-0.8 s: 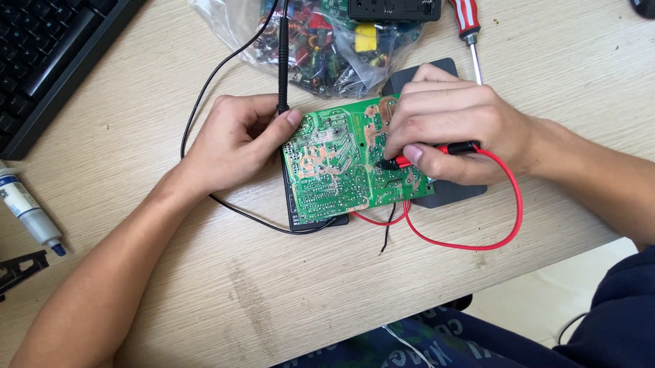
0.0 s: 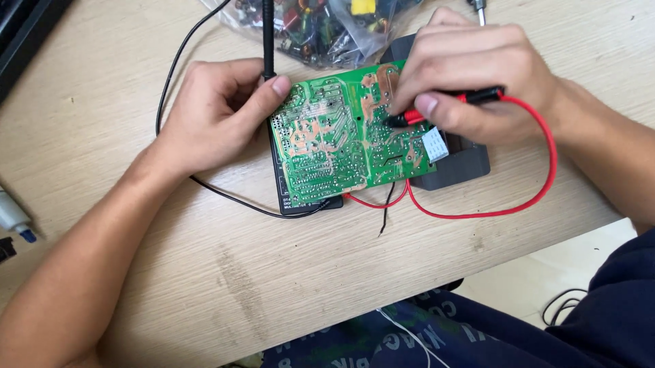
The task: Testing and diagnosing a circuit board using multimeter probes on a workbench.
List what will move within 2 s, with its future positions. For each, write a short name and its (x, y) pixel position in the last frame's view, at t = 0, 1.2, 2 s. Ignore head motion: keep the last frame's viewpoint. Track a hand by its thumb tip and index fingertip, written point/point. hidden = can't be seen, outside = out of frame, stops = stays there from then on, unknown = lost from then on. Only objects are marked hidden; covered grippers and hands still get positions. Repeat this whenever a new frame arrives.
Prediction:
red multimeter probe: (445, 106) (432, 101) (432, 90)
black multimeter probe: (268, 36) (241, 25) (240, 27)
right hand: (415, 101)/(396, 110) (410, 94)/(384, 102) (411, 78)/(384, 89)

